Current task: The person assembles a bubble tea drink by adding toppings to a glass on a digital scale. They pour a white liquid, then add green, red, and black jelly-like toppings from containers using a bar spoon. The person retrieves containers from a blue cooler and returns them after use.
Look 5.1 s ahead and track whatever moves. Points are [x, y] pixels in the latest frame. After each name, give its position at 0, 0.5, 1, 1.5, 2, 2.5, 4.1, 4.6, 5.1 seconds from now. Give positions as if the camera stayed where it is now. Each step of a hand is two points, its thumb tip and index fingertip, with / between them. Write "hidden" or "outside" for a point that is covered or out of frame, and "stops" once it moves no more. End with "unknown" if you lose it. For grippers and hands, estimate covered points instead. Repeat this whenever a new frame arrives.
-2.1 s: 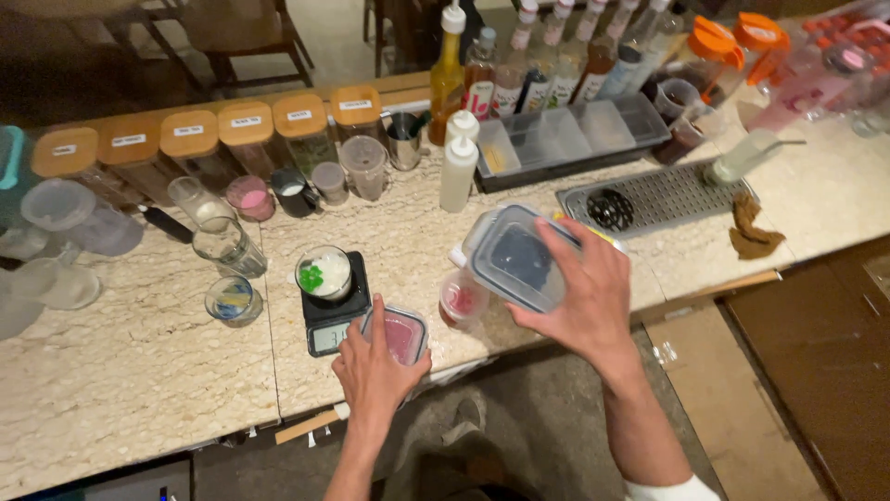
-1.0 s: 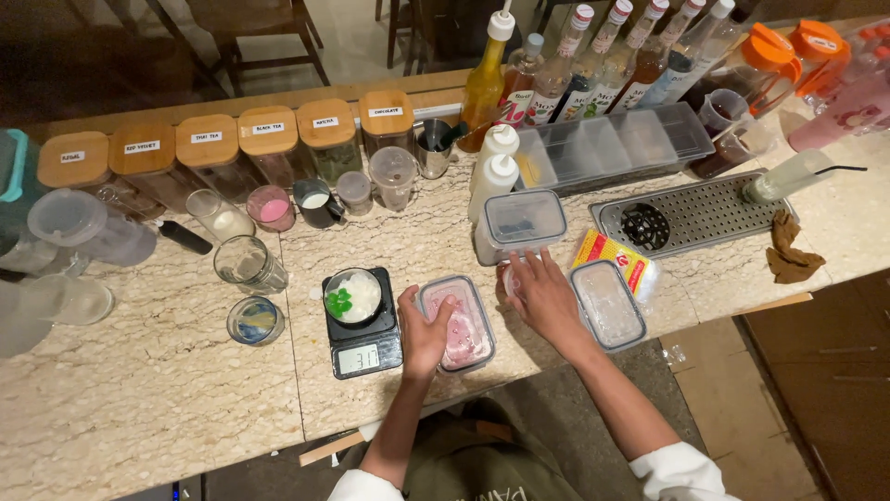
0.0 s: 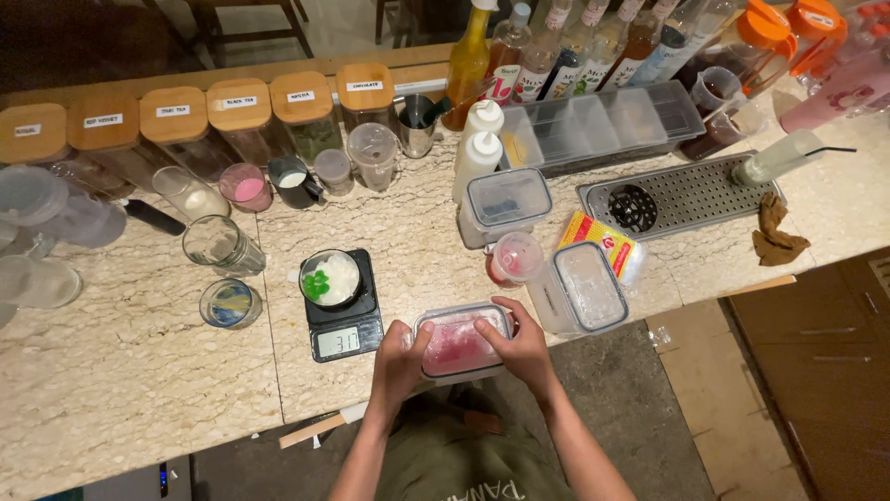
clear rectangular container of red jelly: [460, 347] [454, 345] [455, 336] [447, 334] [299, 444] [243, 409] hidden hidden [373, 371]
clear grey-rimmed lid of the red jelly container: [462, 341] [459, 336] [459, 323] [574, 328] [470, 323] stops
long twisted bar spoon with fork end: hidden hidden hidden hidden [450, 105] hidden [481, 459] [453, 410] [424, 388]
left hand: [432, 323]/[413, 343] [450, 323]/[424, 332] [413, 333]/[405, 308] [462, 375]/[413, 332] [337, 470]/[254, 466] [282, 439]/[196, 436] unknown
right hand: [473, 322]/[491, 296] [491, 299]/[519, 272] [492, 320]/[500, 304] [563, 375]/[604, 364] [425, 372]/[423, 343] [403, 307]/[404, 282] [571, 491]/[574, 486] [513, 414]/[508, 413] [456, 383]/[455, 391]

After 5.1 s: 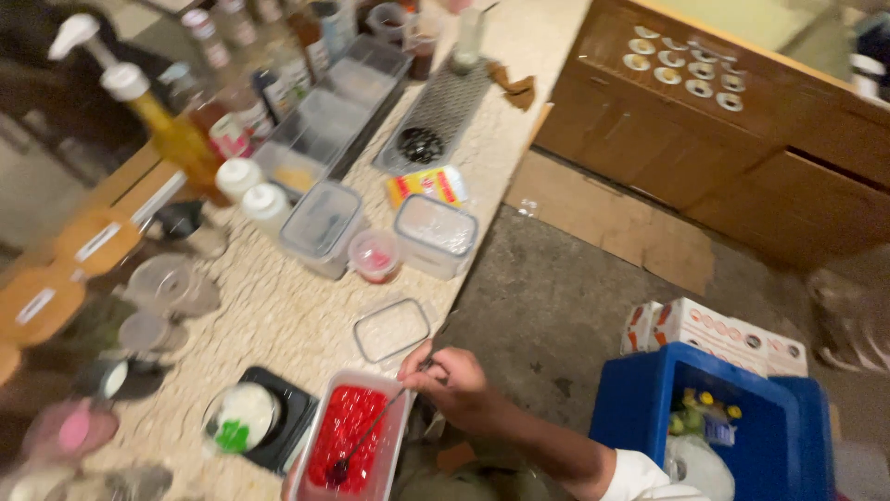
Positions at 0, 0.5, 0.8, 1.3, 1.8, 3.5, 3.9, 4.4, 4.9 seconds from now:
clear rectangular container of red jelly: [353, 438] [311, 479] outside outside outside outside outside outside outside
long twisted bar spoon with fork end: [389, 406] [360, 396] [330, 424] [316, 406] [327, 432] [313, 327] [300, 393] [321, 447] [333, 430]
left hand: [323, 500]/[331, 471] [341, 486]/outside outside outside outside outside outside outside outside
right hand: [403, 378]/[412, 384] [369, 391]/[371, 391] [329, 405]/[334, 406] [313, 402]/[327, 383] [320, 411]/[327, 403] [335, 296]/[347, 297] [346, 389]/[348, 375] [317, 442]/[325, 436] [324, 391]/[333, 386]

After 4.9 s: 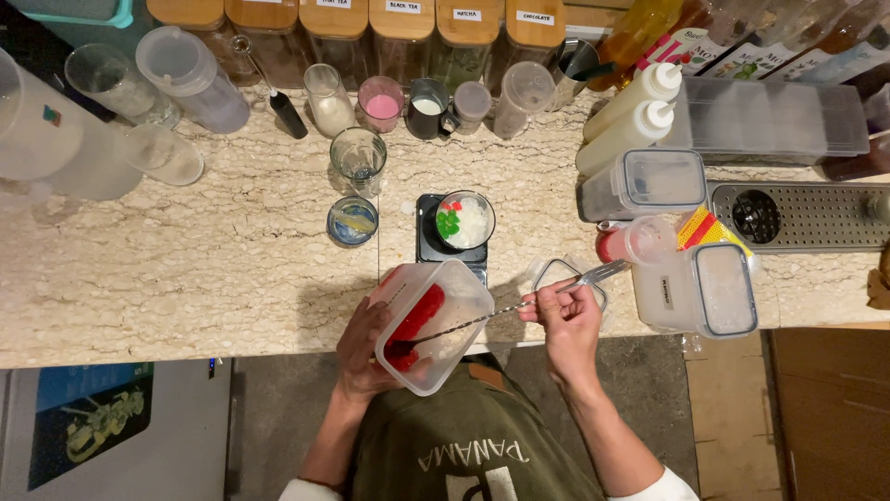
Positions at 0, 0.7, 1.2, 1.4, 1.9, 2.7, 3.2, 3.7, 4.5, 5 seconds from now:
clear rectangular container of red jelly: [431, 326] [437, 310] [416, 314] [400, 318] [402, 317] [417, 327] [424, 318] [419, 326] [395, 334] [421, 338]
long twisted bar spoon with fork end: [506, 309] [527, 295] [561, 247] [560, 228] [550, 257] [477, 301] [509, 297] [557, 248] [583, 315] [492, 310]
left hand: [433, 359]/[375, 329] [449, 347]/[381, 307] [425, 361]/[381, 309] [410, 381]/[349, 315] [370, 345]/[361, 311] [416, 362]/[360, 331] [427, 349]/[395, 324] [424, 362]/[382, 325] [408, 378]/[341, 340] [419, 378]/[368, 345]
right hand: [545, 286]/[547, 290] [592, 271]/[590, 276] [627, 238]/[625, 248] [619, 230]/[619, 240] [573, 269]/[586, 272] [498, 283]/[499, 286] [560, 269]/[568, 274] [623, 236]/[623, 249] [620, 321]/[631, 323] [521, 290]/[525, 293]

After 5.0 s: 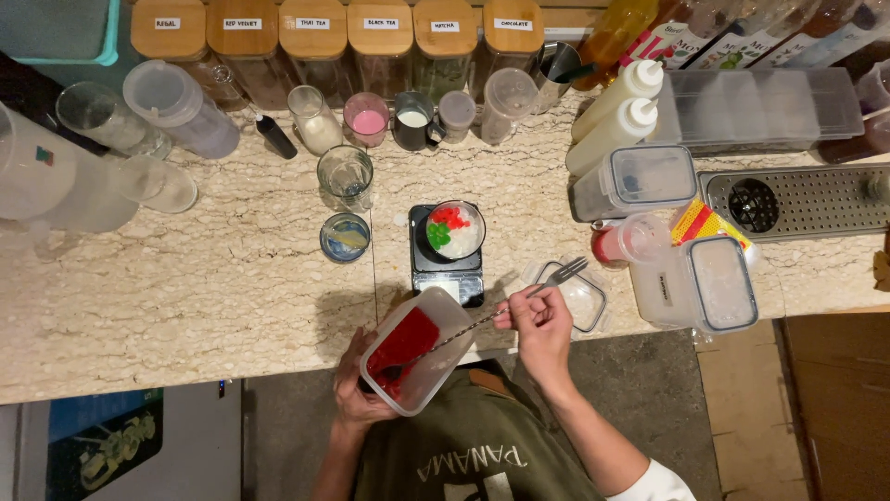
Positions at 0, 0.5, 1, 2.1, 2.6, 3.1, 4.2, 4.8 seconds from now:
clear rectangular container of red jelly: [417, 351] [421, 343] [423, 339] [428, 334] [423, 339] [393, 345] [353, 330] [387, 360]
long twisted bar spoon with fork end: [487, 319] [517, 306] [499, 314] [506, 313] [549, 269] [546, 262] [588, 73] [607, 73]
left hand: [419, 390]/[364, 360] [423, 384]/[379, 341] [426, 377]/[370, 355] [421, 380]/[364, 369] [428, 377]/[367, 350] [405, 382]/[343, 351] [365, 370]/[298, 327] [391, 398]/[348, 347]
right hand: [514, 297]/[519, 299] [566, 280]/[572, 284] [533, 289]/[537, 291] [555, 279]/[556, 283] [612, 254]/[614, 264] [574, 274]/[589, 279] [603, 67]/[605, 65] [522, 326]/[540, 295]

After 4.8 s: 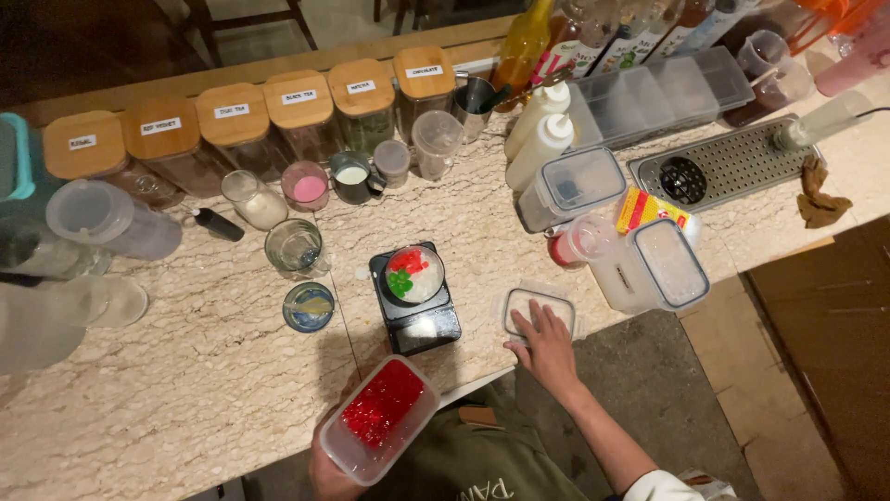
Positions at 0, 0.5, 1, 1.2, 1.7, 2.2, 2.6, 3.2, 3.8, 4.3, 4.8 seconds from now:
clear rectangular container of red jelly: [380, 417] [525, 360] [532, 357] [537, 357] [527, 357] [541, 347] [551, 352] [801, 281] [744, 238] stops
clear grey-rimmed lid of the red jelly container: [540, 313] [617, 346] [550, 351] [550, 350] [545, 350] [565, 333] [573, 346] [843, 278] [781, 231] stops
clear rectangular container of black jelly: [572, 189] [572, 189] [572, 189] [572, 189] [572, 189] [572, 189] [572, 189] [573, 190] [523, 260] [522, 328] [524, 350]
clear grey-rimmed lid of the black jelly container: [583, 180] [583, 180] [583, 180] [583, 180] [583, 180] [583, 180] [583, 180] [587, 180] [528, 252] [527, 325] [536, 352]
left hand: [392, 455]/[337, 414] [516, 407]/[499, 337] [530, 376]/[514, 324] [532, 371]/[519, 324] [524, 411]/[475, 312] [524, 364]/[501, 308] [539, 334]/[523, 293] [593, 228]/[544, 167] [563, 292]/[493, 263] [511, 320]/[494, 340] [484, 329]/[477, 309]
right hand: [505, 346]/[514, 312] [643, 310]/[624, 314] [503, 308]/[504, 301] [508, 299]/[515, 296] [536, 396]/[523, 307] [605, 331]/[572, 295] [553, 398]/[589, 342] [800, 289]/[869, 304] [729, 335]/[735, 321] [534, 319]/[540, 291] [552, 299]/[536, 298]

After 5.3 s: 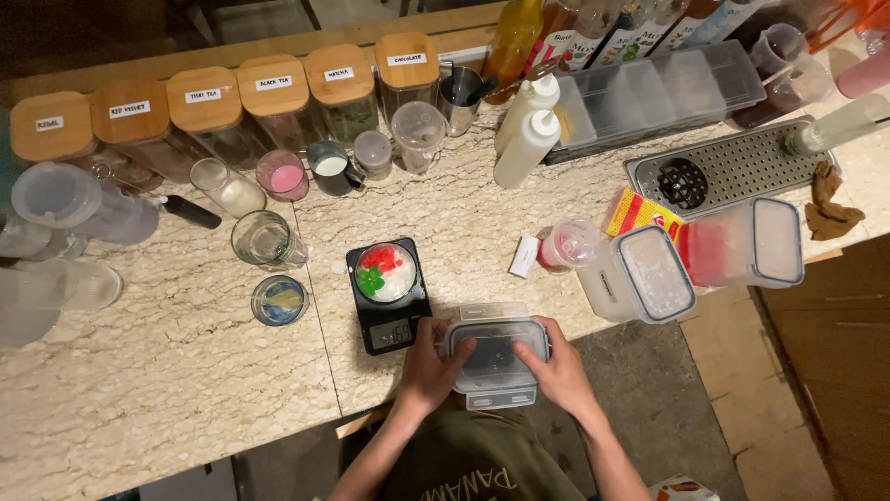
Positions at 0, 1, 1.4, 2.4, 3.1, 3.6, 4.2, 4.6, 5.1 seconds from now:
clear rectangular container of black jelly: [495, 352] [430, 386] [375, 400] [360, 397] [379, 414] [367, 421] [348, 412] [365, 393] [325, 356]
clear grey-rimmed lid of the black jelly container: [498, 356] [466, 248] [473, 239] stops
long twisted bar spoon with fork end: [513, 85] [513, 85] [513, 85] [566, 109] [537, 460] [444, 431] [466, 415] [478, 391] [461, 326]
left hand: [471, 340]/[446, 338] [436, 427]/[403, 362] [393, 441]/[339, 396] outside/[350, 454] [368, 459]/[331, 391] [356, 463]/[317, 407] [340, 462]/[296, 402] [360, 444]/[314, 381] [331, 406]/[272, 355]
right hand: [517, 345]/[527, 322] [485, 269]/[462, 265] [473, 162]/[503, 139] [604, 124]/[606, 129] outside [468, 454]/[472, 452] [515, 432]/[520, 427] [535, 402]/[538, 398] [523, 320]/[526, 315]

